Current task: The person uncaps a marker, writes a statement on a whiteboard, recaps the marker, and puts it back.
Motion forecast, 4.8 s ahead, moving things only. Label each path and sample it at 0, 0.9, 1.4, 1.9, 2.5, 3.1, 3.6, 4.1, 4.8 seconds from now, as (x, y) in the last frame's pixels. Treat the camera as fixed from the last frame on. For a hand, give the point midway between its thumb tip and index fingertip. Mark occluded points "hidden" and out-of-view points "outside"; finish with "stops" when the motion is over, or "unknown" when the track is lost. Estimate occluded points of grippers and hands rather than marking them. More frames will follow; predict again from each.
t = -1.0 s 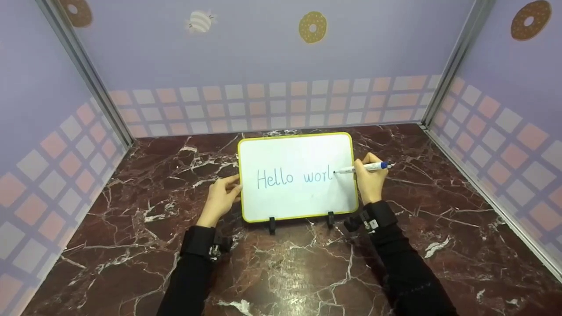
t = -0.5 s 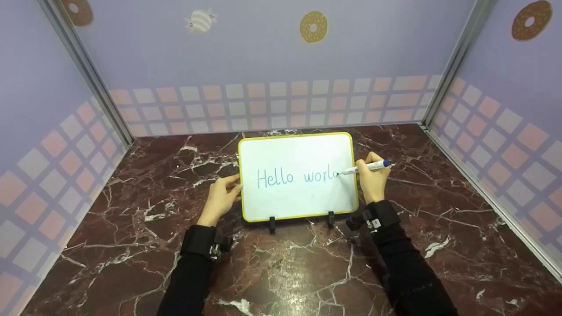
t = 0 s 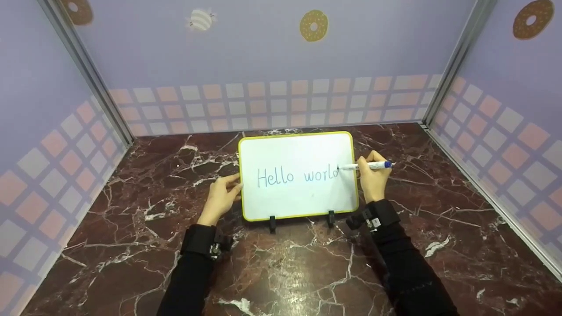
white marker with blue end: (365, 166) (373, 163) (372, 166) (372, 167) (371, 167) (390, 160) (394, 160) (394, 161) (362, 162)
blue marker cap: hidden hidden hidden hidden hidden hidden (212, 210) (210, 208) (256, 171)
left hand: (240, 175) (239, 175) (240, 175) (239, 175) (240, 175) (234, 172) (208, 204) (204, 204) (255, 168)
right hand: (361, 160) (368, 157) (369, 160) (370, 161) (369, 161) (389, 152) (391, 154) (390, 154) (359, 155)

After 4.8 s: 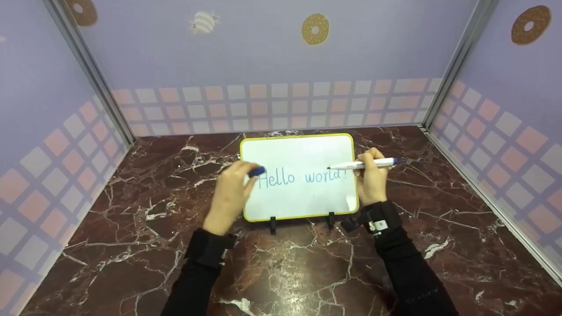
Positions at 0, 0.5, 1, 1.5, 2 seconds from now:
white marker with blue end: (363, 164) (331, 175) (326, 179) (326, 179) (315, 172)
blue marker cap: (257, 172) (286, 183) (293, 185) (294, 184) (285, 178)
left hand: (256, 168) (286, 180) (292, 182) (293, 180) (284, 174)
right hand: (359, 157) (328, 166) (317, 172) (316, 171) (322, 157)

